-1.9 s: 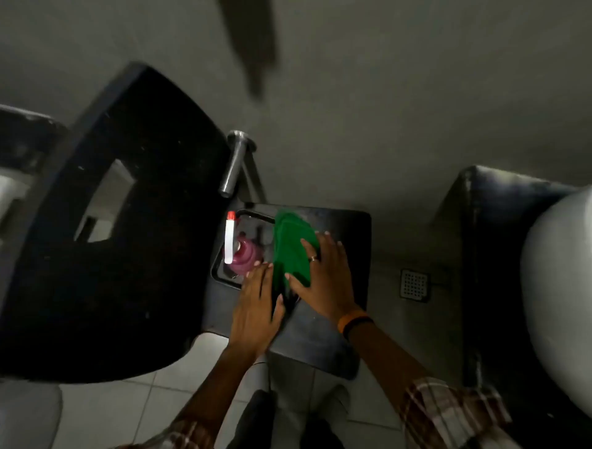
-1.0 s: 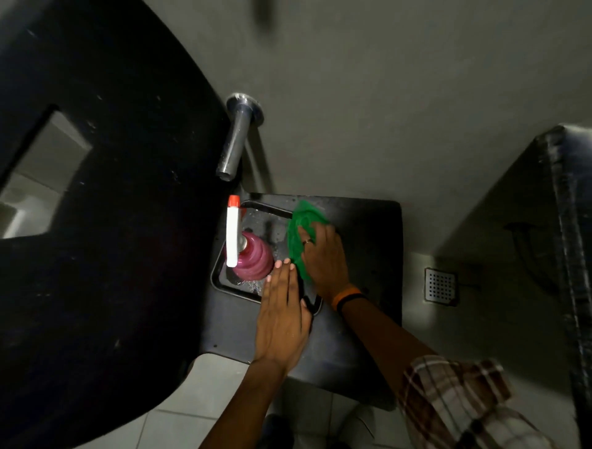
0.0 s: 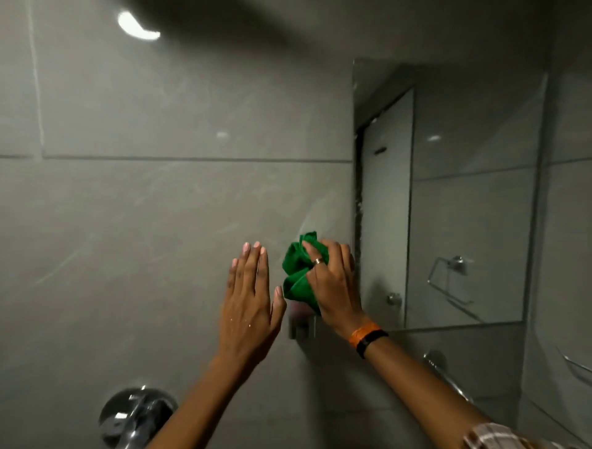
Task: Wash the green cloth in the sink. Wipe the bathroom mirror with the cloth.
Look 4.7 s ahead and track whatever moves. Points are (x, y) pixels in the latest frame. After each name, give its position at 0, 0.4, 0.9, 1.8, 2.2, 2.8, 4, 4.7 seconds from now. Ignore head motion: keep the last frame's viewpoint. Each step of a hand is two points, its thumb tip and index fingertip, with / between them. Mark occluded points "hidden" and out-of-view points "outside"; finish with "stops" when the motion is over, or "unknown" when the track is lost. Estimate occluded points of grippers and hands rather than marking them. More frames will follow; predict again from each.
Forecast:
green cloth: (302, 269) (344, 137) (363, 121) (430, 84) (464, 88) (520, 94) (501, 296) (415, 306)
left hand: (278, 281)/(261, 244) (304, 173)/(290, 137) (325, 147)/(311, 114) (365, 130)/(349, 97) (365, 134)/(349, 101) (364, 147)/(350, 113) (334, 199)/(330, 166) (347, 197)/(336, 165)
right hand: (320, 261)/(316, 236) (361, 127)/(361, 104) (346, 126)/(358, 93) (424, 79)/(434, 51) (463, 79)/(474, 53) (521, 83)/(539, 59) (502, 297)/(523, 285) (412, 309)/(430, 291)

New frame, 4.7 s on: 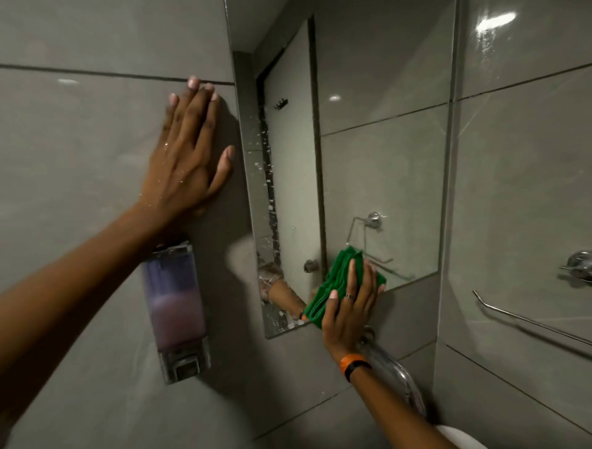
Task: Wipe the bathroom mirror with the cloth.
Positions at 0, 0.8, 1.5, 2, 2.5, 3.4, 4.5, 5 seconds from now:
green cloth: (341, 283) (277, 180) outside outside outside (428, 44) (404, 263) (305, 289)
left hand: (232, 143)/(206, 87) (209, 150)/(186, 94) (189, 54)/outside (205, 55)/outside (215, 68)/outside (233, 86)/(204, 23) (226, 157)/(208, 97) (225, 155)/(208, 96)
right hand: (338, 289)/(356, 262) (266, 175)/(295, 148) outside outside outside (433, 25)/(452, 1) (406, 263)/(422, 249) (293, 292)/(314, 261)

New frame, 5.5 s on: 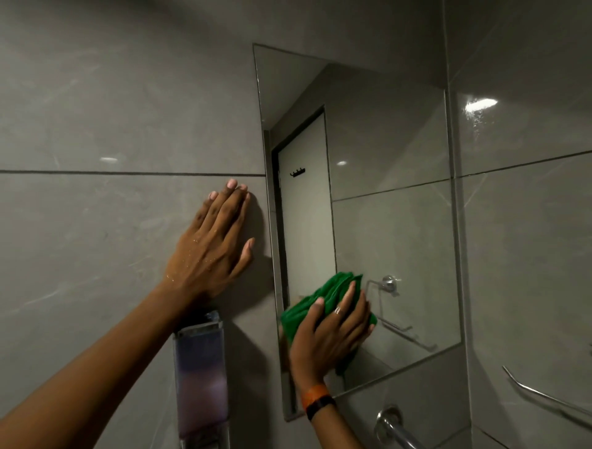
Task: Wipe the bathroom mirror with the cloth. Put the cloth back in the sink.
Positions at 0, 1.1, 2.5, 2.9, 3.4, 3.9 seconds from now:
green cloth: (324, 308) (273, 102) (297, 372) (293, 419) outside outside
left hand: (253, 235)/(239, 189) (241, 170)/(209, 125) (150, 391)/(141, 336) outside/(151, 419) outside unknown
right hand: (323, 294)/(353, 281) (245, 101)/(253, 61) (272, 404)/(262, 353) (275, 444)/(251, 417) outside outside

